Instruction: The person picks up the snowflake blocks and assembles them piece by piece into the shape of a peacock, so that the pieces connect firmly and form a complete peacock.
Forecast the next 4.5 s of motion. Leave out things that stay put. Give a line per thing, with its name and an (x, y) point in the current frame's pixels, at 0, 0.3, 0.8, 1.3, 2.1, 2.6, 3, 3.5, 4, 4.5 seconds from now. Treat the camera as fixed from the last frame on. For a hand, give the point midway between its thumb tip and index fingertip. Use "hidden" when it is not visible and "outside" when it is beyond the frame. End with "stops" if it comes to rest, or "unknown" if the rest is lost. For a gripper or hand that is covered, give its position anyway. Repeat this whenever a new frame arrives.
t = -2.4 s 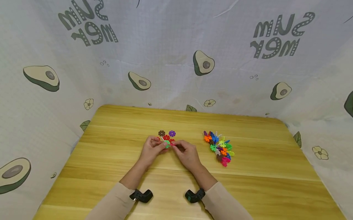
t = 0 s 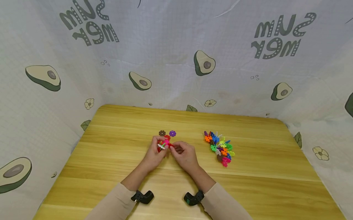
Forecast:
large multicolored snowflake block assembly: (220, 147) (220, 147) (220, 147) (220, 147) (212, 141) (217, 147) (204, 142) (203, 144) (203, 144) (199, 135)
right hand: (176, 148) (177, 148) (177, 148) (178, 147) (218, 132) (229, 139) (220, 142) (215, 142) (216, 142) (210, 134)

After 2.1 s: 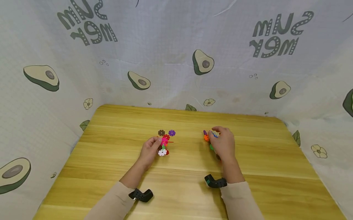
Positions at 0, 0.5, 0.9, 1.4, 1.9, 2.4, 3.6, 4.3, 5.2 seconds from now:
large multicolored snowflake block assembly: (211, 140) (216, 146) (203, 141) (203, 143) (202, 143) (198, 135) (191, 140) stops
white, green and pink snowflake block chain: (164, 147) (164, 147) (163, 147) (163, 147) (164, 147) (165, 148) (181, 146) stops
red snowflake block: (170, 142) (171, 143) (170, 143) (170, 143) (170, 143) (171, 143) (185, 141) hidden hidden
left hand: (168, 141) (168, 141) (168, 142) (168, 142) (168, 142) (169, 142) (185, 143) (185, 144) (187, 144)
right hand: (217, 131) (228, 138) (219, 141) (214, 141) (216, 141) (209, 133) (200, 137) (199, 138) (202, 136)

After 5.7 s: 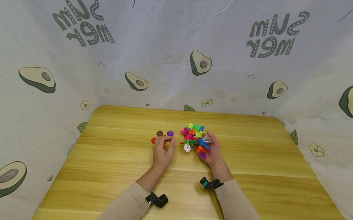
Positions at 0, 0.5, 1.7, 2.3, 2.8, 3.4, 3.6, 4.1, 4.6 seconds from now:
large multicolored snowflake block assembly: (196, 137) (206, 136) (212, 136) stops
white, green and pink snowflake block chain: (188, 142) (198, 140) hidden hidden hidden hidden hidden hidden hidden
red snowflake block: (154, 141) (154, 141) (154, 141) (167, 145) (169, 143) (168, 141) (169, 141) (170, 142) (173, 143)
orange snowflake block: (164, 145) (164, 145) (164, 145) (173, 150) (177, 141) (175, 141) (175, 142) (174, 143) (177, 145)
left hand: (180, 140) (177, 140) (169, 138) (174, 146) (175, 141) (173, 138) (173, 139) (176, 139) (177, 139)
right hand: (212, 134) (222, 132) (202, 134) (178, 151) (184, 142) (183, 143) (183, 143) (182, 144) (184, 142)

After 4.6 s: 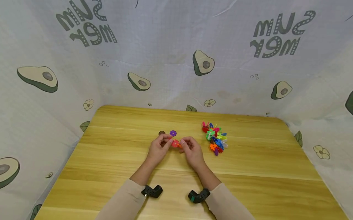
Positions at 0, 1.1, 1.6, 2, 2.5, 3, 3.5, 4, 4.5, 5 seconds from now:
red snowflake block: (175, 144) (181, 141) (180, 141) (180, 142) (179, 142) (179, 141) (172, 138) (164, 134) (166, 136) (165, 138)
red snowflake block: hidden (167, 142) (171, 140) (174, 142) (174, 142) (174, 141) (166, 140) (160, 135) stops
orange snowflake block: (179, 145) (182, 147) (181, 147) (181, 147) (181, 147) (180, 148) (172, 144) (165, 141) hidden hidden
left hand: (179, 140) (175, 142) (178, 142) (180, 144) (180, 145) (180, 144) (177, 140) (170, 133) stops
right hand: (186, 142) (189, 139) (188, 139) (188, 140) (186, 141) (186, 141) (184, 139) (178, 137) stops

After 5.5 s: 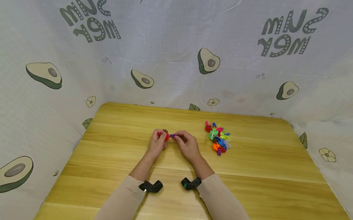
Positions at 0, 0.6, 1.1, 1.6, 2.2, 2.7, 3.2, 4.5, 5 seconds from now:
red snowflake block: (167, 137) (168, 139) (164, 137) (160, 134) (163, 135) hidden hidden (170, 146) (170, 146)
red snowflake block: (160, 135) hidden hidden (152, 134) (156, 137) (160, 140) (162, 141) (171, 151) (171, 151)
orange snowflake block: hidden hidden hidden (160, 138) (164, 141) hidden hidden (169, 148) (169, 148)
purple snowflake block: (172, 136) (171, 138) (169, 133) (163, 128) (164, 129) (169, 132) (169, 134) (173, 136) (174, 137)
brown snowflake block: (165, 131) (165, 131) (165, 131) (168, 137) (177, 135) (175, 137) (174, 136) (178, 135) (179, 136)
left hand: (171, 134) (172, 136) (168, 133) (163, 130) (168, 130) (175, 133) (175, 134) (177, 136) (178, 136)
right hand: (181, 136) (179, 138) (177, 136) (173, 140) (183, 136) stops

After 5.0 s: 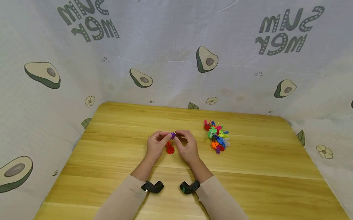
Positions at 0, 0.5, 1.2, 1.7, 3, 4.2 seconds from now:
red snowflake block: (169, 145) (167, 144) (170, 137) (169, 137) (168, 138) (166, 140)
red snowflake block: (170, 150) (170, 147) (165, 141) (165, 140) (164, 142) (164, 144)
orange snowflake block: (168, 147) (166, 144) hidden hidden (165, 139) (168, 143)
left hand: (177, 135) (179, 144) (179, 139) (180, 138) (180, 138) (172, 134)
right hand: (181, 136) (183, 136) (184, 135) (184, 135) (182, 135) (227, 120)

